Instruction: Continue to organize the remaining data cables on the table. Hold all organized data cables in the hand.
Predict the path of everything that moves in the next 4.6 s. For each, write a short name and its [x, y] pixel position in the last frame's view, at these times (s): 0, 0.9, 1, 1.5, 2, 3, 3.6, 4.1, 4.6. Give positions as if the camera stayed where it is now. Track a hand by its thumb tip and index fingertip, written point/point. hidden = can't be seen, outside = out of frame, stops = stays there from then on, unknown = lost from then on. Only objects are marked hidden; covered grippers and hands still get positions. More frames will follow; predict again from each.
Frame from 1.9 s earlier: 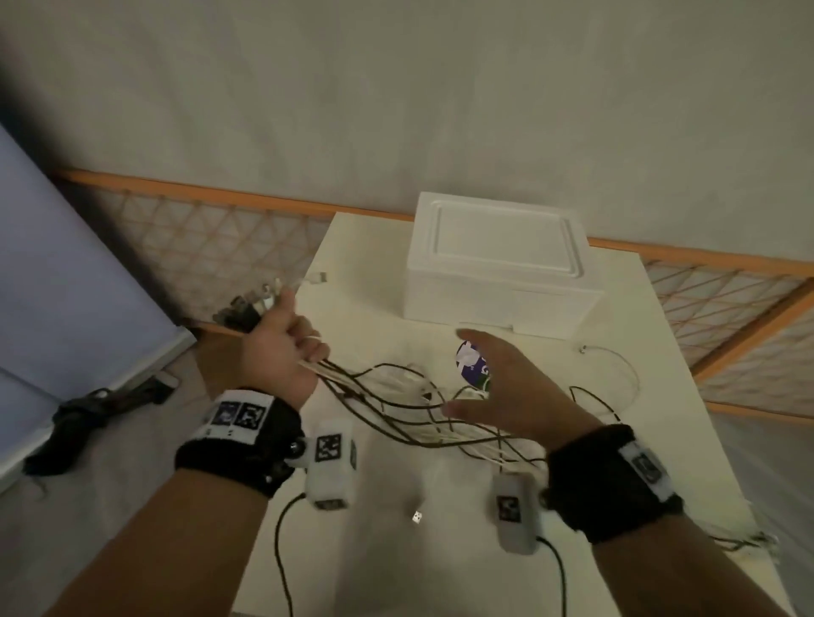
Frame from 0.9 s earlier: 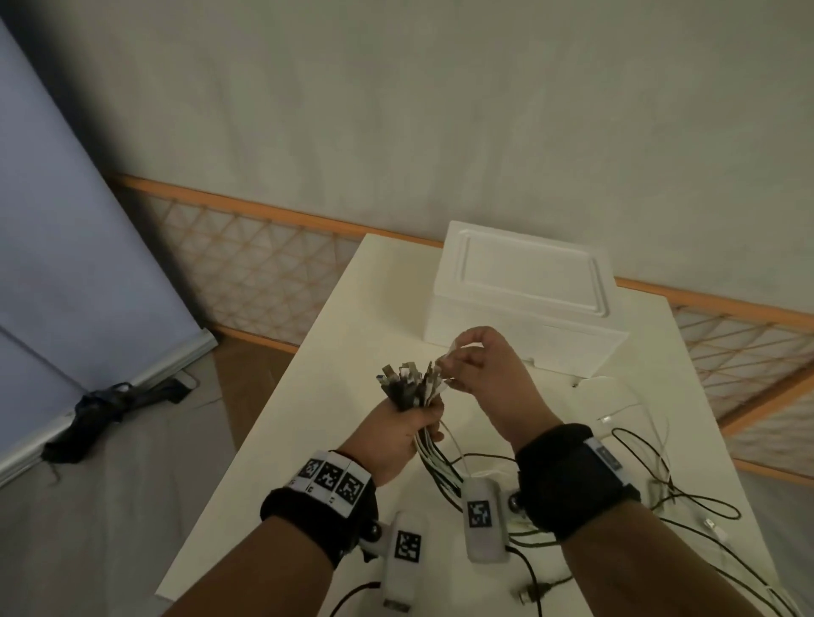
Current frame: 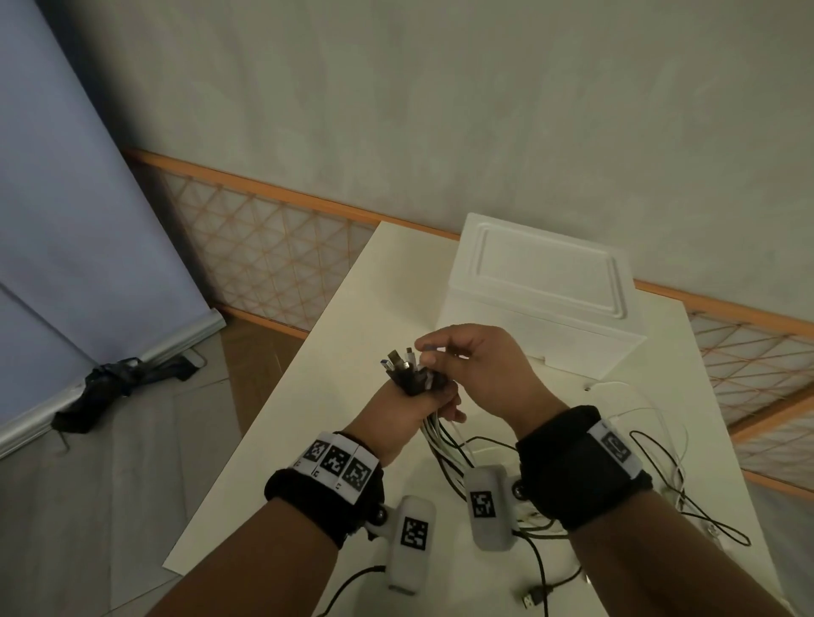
bundle of black and white data cables: [429, 420] [425, 414] [421, 410] [427, 404] [434, 452] [377, 401] [409, 380] [411, 381] [410, 388]
left hand: [452, 385]/[456, 392] [454, 416]/[457, 410] [457, 410]/[460, 405] [465, 410]/[462, 411] [447, 397]/[448, 409] [342, 322]/[393, 337] [389, 375]/[386, 373] [401, 361]/[408, 374] [394, 350]/[397, 356]
right hand: [424, 351]/[418, 346] [423, 401]/[418, 384] [426, 387]/[421, 378] [417, 330]/[407, 336] [373, 370]/[372, 363] [370, 420]/[380, 403] [394, 400]/[390, 391] [398, 399]/[398, 386] [395, 403]/[401, 396]

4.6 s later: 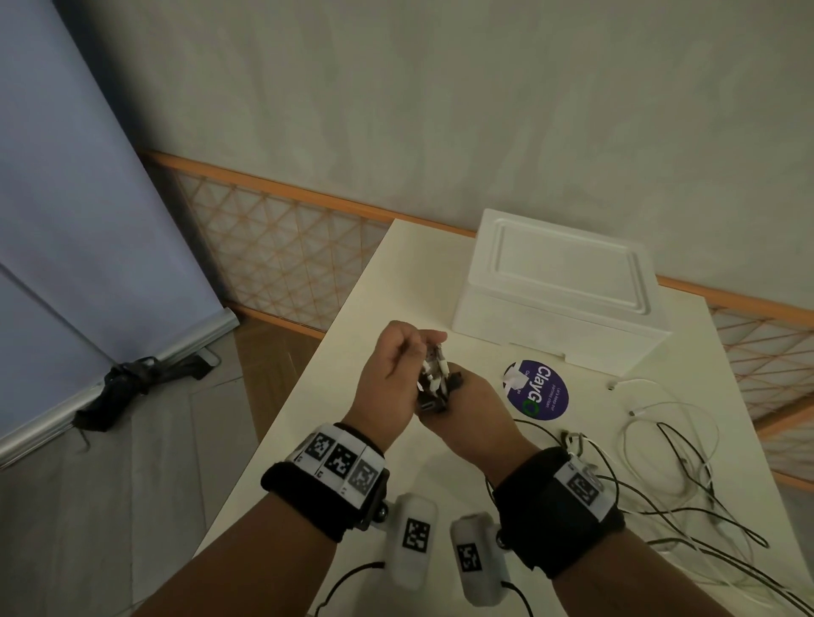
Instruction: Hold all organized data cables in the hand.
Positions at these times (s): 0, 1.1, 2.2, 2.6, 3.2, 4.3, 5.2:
bundle of black and white data cables: [436, 385] [445, 386] [444, 381] [443, 388] [437, 387] [454, 465] [454, 468]
left hand: [420, 347]/[424, 353] [437, 354]/[444, 360] [473, 425]/[484, 393] [469, 404]/[479, 409] [473, 405]/[471, 401] [453, 398]/[461, 422] [481, 426]/[480, 402]
right hand: [420, 401]/[425, 394] [426, 400]/[431, 396] [399, 401]/[426, 378] [411, 425]/[424, 325] [407, 417]/[398, 360] [410, 372]/[418, 382] [403, 370]/[391, 388]

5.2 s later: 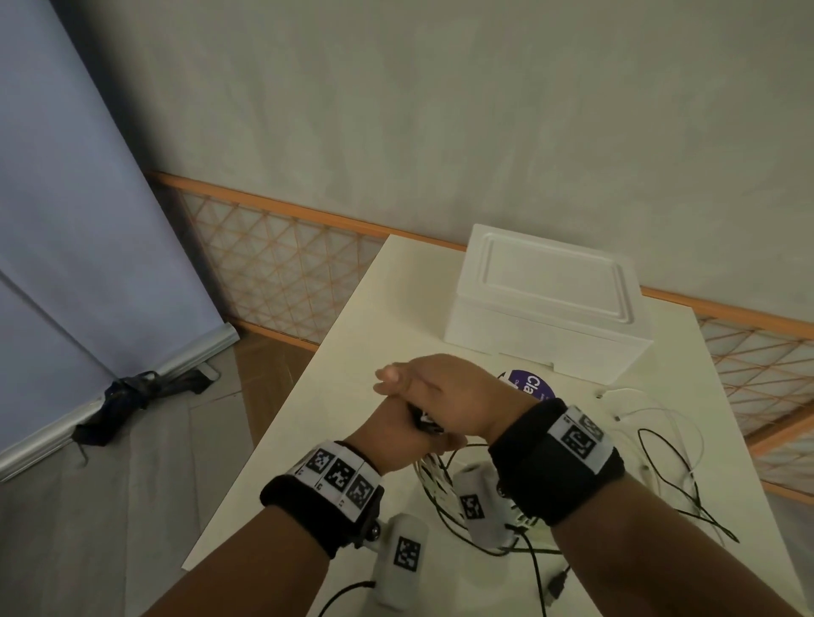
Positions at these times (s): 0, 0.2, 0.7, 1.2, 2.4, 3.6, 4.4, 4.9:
bundle of black and white data cables: [435, 468] [432, 409] [442, 456] [439, 447] [410, 363] [413, 391] [406, 373] [409, 362]
left hand: [463, 429]/[463, 406] [464, 427]/[458, 419] [459, 390]/[472, 395] [456, 395]/[452, 363] [441, 383]/[433, 349] [414, 350]/[436, 365] [437, 387]/[422, 354] [445, 394]/[453, 368]
right hand: [382, 371]/[376, 392] [409, 327]/[373, 341] [398, 393]/[394, 384] [399, 377]/[392, 327] [405, 391]/[390, 386] [403, 398]/[410, 402] [410, 410]/[414, 421] [382, 377]/[405, 368]

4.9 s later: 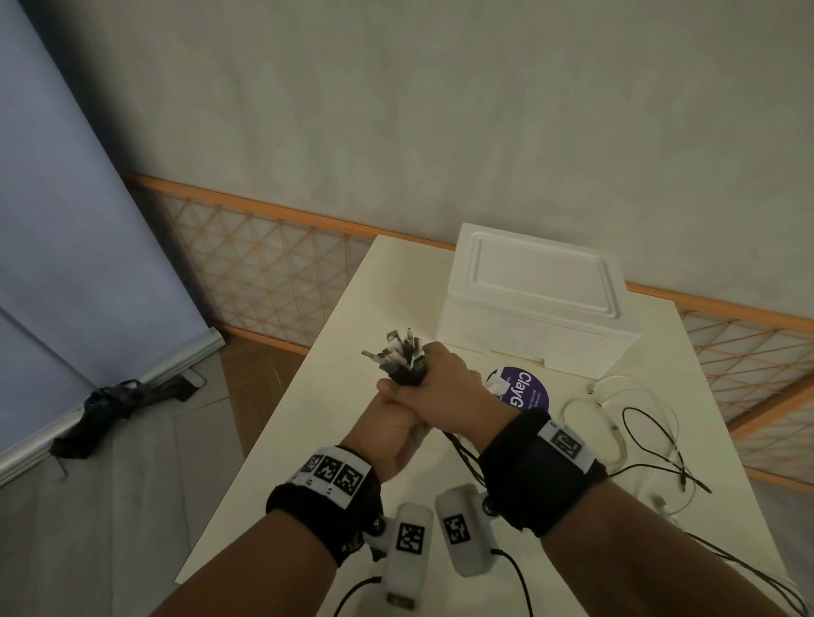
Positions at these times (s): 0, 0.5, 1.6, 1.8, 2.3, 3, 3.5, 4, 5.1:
bundle of black and white data cables: [404, 363] [406, 411] [408, 350] [414, 349] [394, 348] [375, 363] [368, 372] [394, 363] [399, 391]
left hand: [442, 394]/[448, 368] [390, 333]/[384, 370] [379, 221]/[372, 277] [364, 219]/[357, 274] [322, 212]/[317, 265] [292, 236]/[290, 284] [256, 235]/[256, 279] [387, 269]/[384, 313] [356, 269]/[353, 311]
right hand: [378, 379]/[400, 369] [422, 423]/[421, 409] [437, 424]/[450, 452] [463, 407]/[476, 383] [467, 470]/[501, 368] [507, 469]/[525, 407] [587, 509]/[552, 461] [403, 344]/[381, 335] [488, 423]/[475, 410]

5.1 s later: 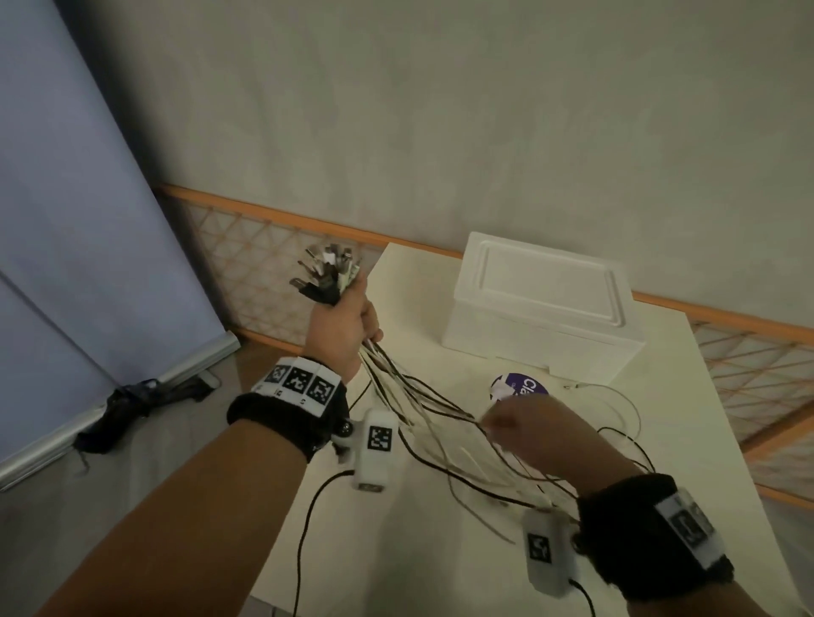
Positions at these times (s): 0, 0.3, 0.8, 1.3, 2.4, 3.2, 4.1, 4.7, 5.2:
bundle of black and white data cables: [401, 388] [411, 378] [420, 422] [447, 409] [471, 413] [497, 416] [450, 374] [430, 379] [426, 367]
left hand: [362, 272]/[358, 310] [391, 278]/[392, 321] [335, 323]/[341, 358] [390, 332]/[421, 355] [407, 332]/[422, 369] [465, 305]/[464, 354] [359, 232]/[365, 279] [316, 230]/[327, 268] [350, 220]/[361, 272]
right hand: [486, 422]/[475, 410] [417, 410]/[422, 406] [523, 472]/[533, 402] [402, 406]/[390, 389] [443, 448]/[438, 425] [495, 400]/[484, 423] [554, 506]/[540, 432] [577, 492]/[565, 469] [482, 432]/[482, 420]

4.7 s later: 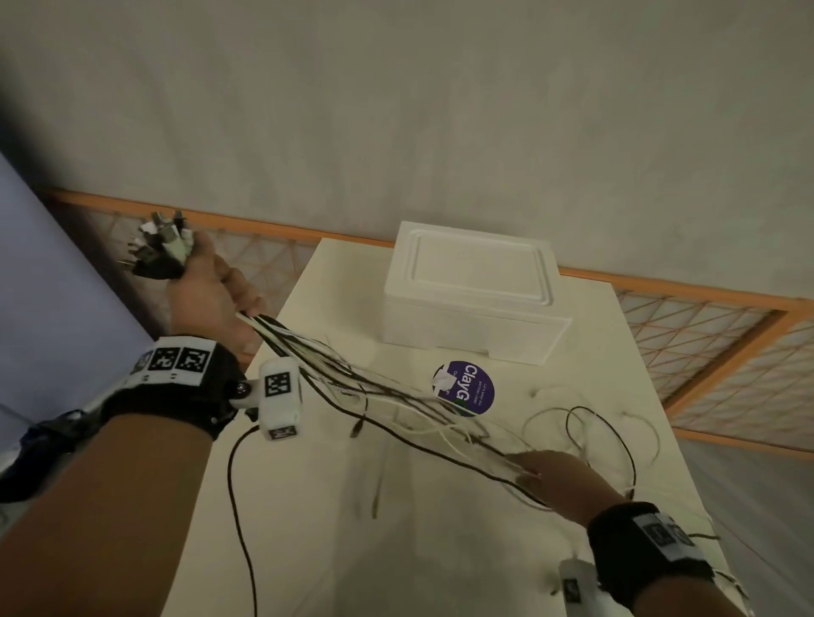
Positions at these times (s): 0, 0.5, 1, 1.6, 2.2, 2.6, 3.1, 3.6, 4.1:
bundle of black and white data cables: [356, 384] [345, 374] [313, 363] [351, 380] [324, 373] [418, 367] [394, 309] [391, 331] [395, 368]
left hand: [204, 236]/[221, 278] [235, 224]/[250, 282] [144, 223]/[167, 277] [290, 249]/[291, 303] [140, 218]/[155, 272] [441, 358]/[444, 327] [346, 239]/[339, 247] [373, 258]/[357, 276] [405, 329]/[396, 346]
right hand: [516, 474]/[505, 452] [415, 431]/[417, 418] [478, 437]/[490, 420] [380, 432]/[384, 419] [530, 423]/[544, 427] [432, 338]/[436, 344] [486, 411]/[489, 397] [533, 370]/[561, 316] [487, 366]/[489, 352]

